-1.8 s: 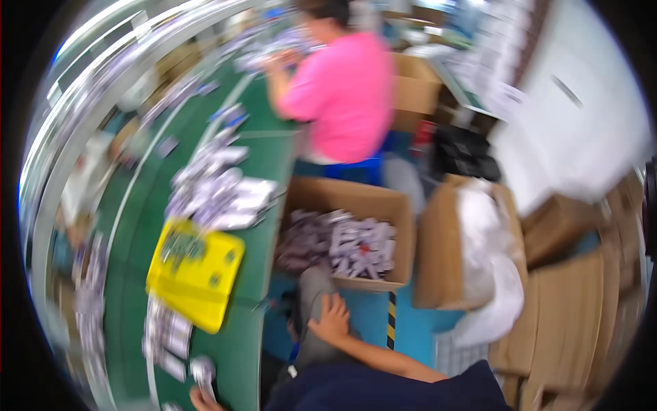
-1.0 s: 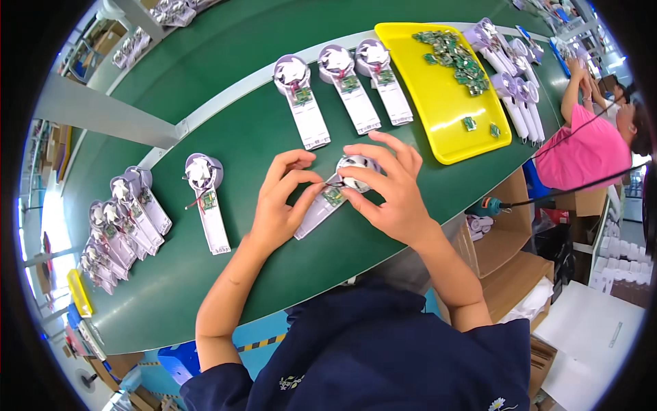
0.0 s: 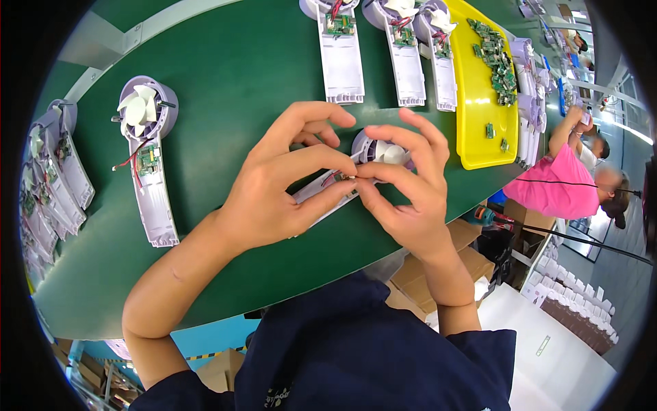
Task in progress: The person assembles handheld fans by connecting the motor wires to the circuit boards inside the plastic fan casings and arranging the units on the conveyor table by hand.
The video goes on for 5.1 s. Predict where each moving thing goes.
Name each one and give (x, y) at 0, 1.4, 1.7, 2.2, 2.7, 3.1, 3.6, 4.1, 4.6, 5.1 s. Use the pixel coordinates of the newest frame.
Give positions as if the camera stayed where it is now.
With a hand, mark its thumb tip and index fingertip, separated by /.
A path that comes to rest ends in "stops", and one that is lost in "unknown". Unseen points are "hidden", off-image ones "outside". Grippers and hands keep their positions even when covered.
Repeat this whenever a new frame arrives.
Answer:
lilac handheld fan casing: (347, 181) (339, 159) (345, 173) (354, 171) (353, 170) (355, 172) (358, 171) (358, 173) (352, 174) (347, 173)
left hand: (342, 182)/(348, 170) (327, 168)/(292, 106) (349, 189)/(322, 125) (357, 191)/(328, 122) (359, 192)/(331, 126) (360, 193)/(333, 125) (359, 190)/(341, 151) (359, 191)/(340, 153) (355, 194)/(334, 143) (356, 192)/(327, 129)
right hand: (357, 180)/(362, 173) (377, 162)/(379, 151) (376, 174)/(380, 166) (380, 183)/(388, 178) (381, 185)/(389, 180) (382, 185)/(391, 178) (386, 181)/(393, 176) (384, 176)/(392, 170) (378, 175)/(390, 175) (361, 174)/(351, 154)

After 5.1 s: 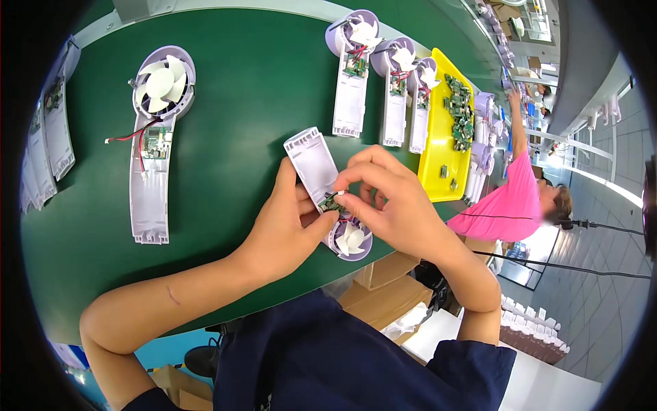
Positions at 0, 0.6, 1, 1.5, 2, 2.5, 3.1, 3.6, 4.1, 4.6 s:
lilac handheld fan casing: (328, 197) (340, 206) (341, 202) (333, 202) (335, 200) (343, 201) (340, 202) (324, 204) (330, 210) (267, 179)
left hand: (333, 215)/(312, 156) (310, 217)/(288, 155) (310, 215)/(288, 153) (315, 218)/(294, 152) (337, 219)/(314, 150) (342, 223)/(325, 157) (343, 222)/(329, 179) (328, 207)/(312, 166) (318, 201)/(310, 175) (118, 179)/(72, 118)
right hand: (342, 200)/(337, 182) (338, 212)/(326, 195) (339, 203)/(335, 195) (335, 220)/(330, 213) (362, 213)/(368, 206) (365, 212)/(371, 205) (354, 206)/(365, 203) (326, 262)/(358, 203) (321, 251)/(347, 206) (304, 154)/(264, 133)

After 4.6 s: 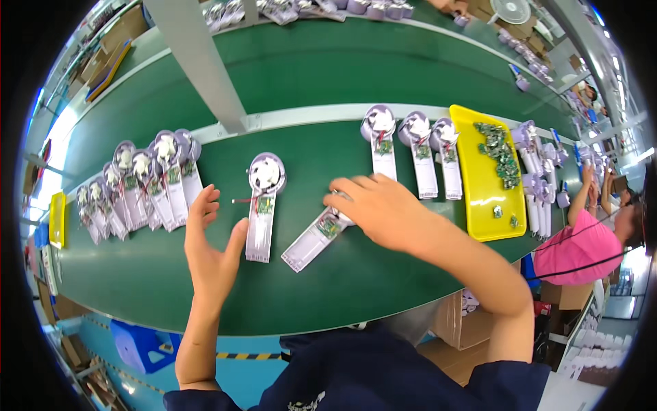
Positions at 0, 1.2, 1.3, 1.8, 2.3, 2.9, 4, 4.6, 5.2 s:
lilac handheld fan casing: (328, 225) (369, 144) stops
lilac handheld fan casing: (263, 204) (375, 264) (390, 261) (386, 259) (398, 264) (397, 265) (405, 257) (395, 251) (391, 250)
left hand: (240, 222)/(210, 185) (370, 279)/(373, 240) (381, 270)/(386, 238) (373, 250)/(375, 238) (384, 243)/(387, 236) (393, 239)/(398, 240) (403, 265)/(404, 234) (369, 262)/(390, 239) (376, 266)/(393, 241)
right hand: (364, 214)/(333, 202) (397, 260)/(407, 240) (406, 260)/(420, 240) (377, 265)/(382, 248) (377, 270)/(388, 257) (385, 268)/(386, 260) (420, 266)/(416, 257) (418, 249)/(415, 239) (425, 248)/(418, 242)

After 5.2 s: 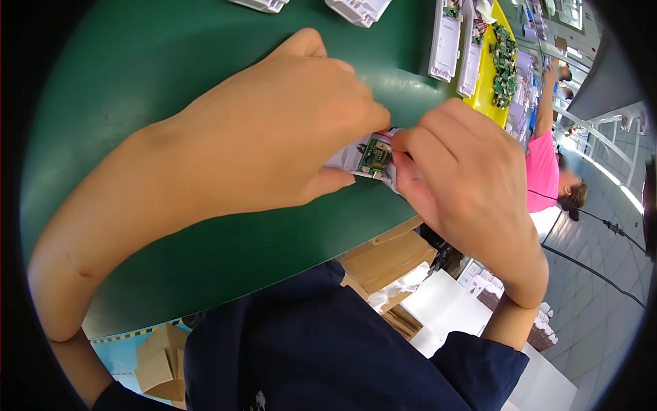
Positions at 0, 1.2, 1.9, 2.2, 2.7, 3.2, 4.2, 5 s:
lilac handheld fan casing: (374, 158) (378, 155) (377, 159) (377, 157) (380, 160) (383, 162) (383, 169) (393, 170)
left hand: (323, 172)/(364, 133) (329, 168)/(370, 121) (334, 170)/(425, 60) (333, 169)/(425, 63) (335, 167)/(427, 64) (350, 153)/(424, 62) (353, 128)/(421, 66) (357, 148)/(422, 66)
right hand: (419, 161)/(419, 151) (417, 152)/(414, 138) (410, 146)/(413, 131) (414, 151)/(413, 139) (419, 157)/(414, 142) (416, 162)/(414, 149) (413, 165)/(408, 147) (413, 162)/(417, 150)

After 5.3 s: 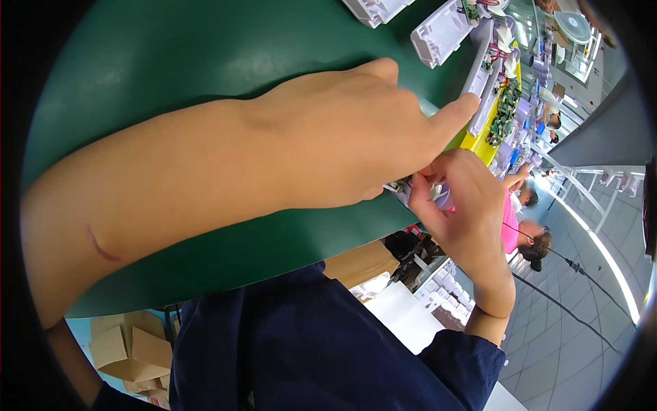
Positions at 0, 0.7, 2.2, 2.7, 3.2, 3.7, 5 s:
lilac handheld fan casing: (402, 189) (405, 194) (437, 189) (469, 264) (505, 276) (371, 223) hidden
lilac handheld fan casing: (450, 29) (450, 29) (450, 29) (450, 29) (450, 29) (450, 29) outside
lilac handheld fan casing: (483, 70) (483, 70) (483, 70) (483, 70) (483, 70) (483, 70) (551, 5)
lilac handheld fan casing: (491, 91) (491, 91) (491, 91) (491, 91) (491, 91) (491, 91) outside
left hand: (373, 148)/(444, 106) (384, 146)/(449, 108) (357, 179)/(406, 148) (356, 181)/(344, 166) (364, 180)/(350, 170) (151, 114)/(179, 79) unknown
right hand: (421, 181)/(429, 172) (421, 180)/(425, 168) (394, 206)/(451, 165) (381, 178)/(439, 139) (376, 174)/(437, 141) (436, 132)/(500, 114) outside

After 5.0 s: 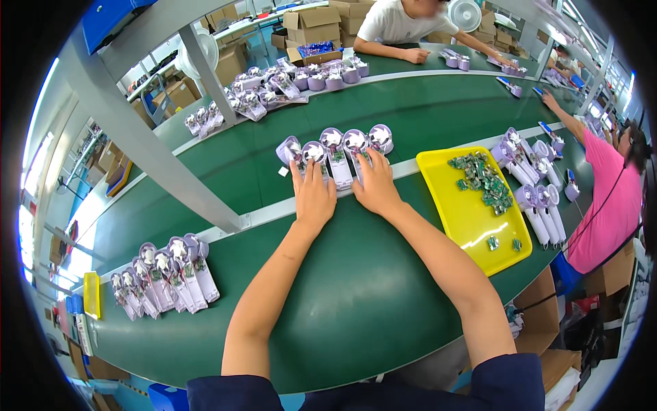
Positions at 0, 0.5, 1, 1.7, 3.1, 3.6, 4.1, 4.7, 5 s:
lilac handheld fan casing: (314, 162) (302, 133) (325, 137) stops
lilac handheld fan casing: (292, 155) (284, 127) (304, 132) (261, 175) stops
lilac handheld fan casing: (336, 156) (390, 125) stops
lilac handheld fan casing: (356, 152) (345, 120) (362, 127) stops
lilac handheld fan casing: (380, 146) (373, 114) (383, 119) (349, 148) stops
lilac handheld fan casing: (188, 272) (188, 272) (188, 272) (188, 272) (324, 267) (314, 271) stops
lilac handheld fan casing: (202, 267) (202, 267) (202, 267) (202, 267) (332, 269) (336, 260) stops
lilac handheld fan casing: hidden hidden hidden hidden (200, 304) (203, 299) (217, 302) (240, 308) (238, 295)
lilac handheld fan casing: hidden hidden hidden hidden (197, 272) (205, 267) (267, 301) (282, 313) (306, 303)
lilac handheld fan casing: hidden hidden hidden hidden (202, 259) (208, 261) (270, 292) (278, 316) (283, 309)
left hand: (331, 178)/(317, 161) (308, 140)/(299, 128) (300, 146)/(295, 139) (211, 277)/(191, 265) (197, 311)/(188, 302) (192, 302)/(202, 304) (205, 303)/(225, 307) (240, 308)/(229, 289) (271, 296)/(262, 277)
right hand: (354, 181)/(360, 154) (354, 141)/(359, 119) (383, 125)/(384, 112) (257, 266)/(249, 238) (325, 277)/(337, 229) (206, 275)/(209, 258) (282, 317)/(291, 315) (298, 331)/(305, 328) (321, 315)/(325, 320)

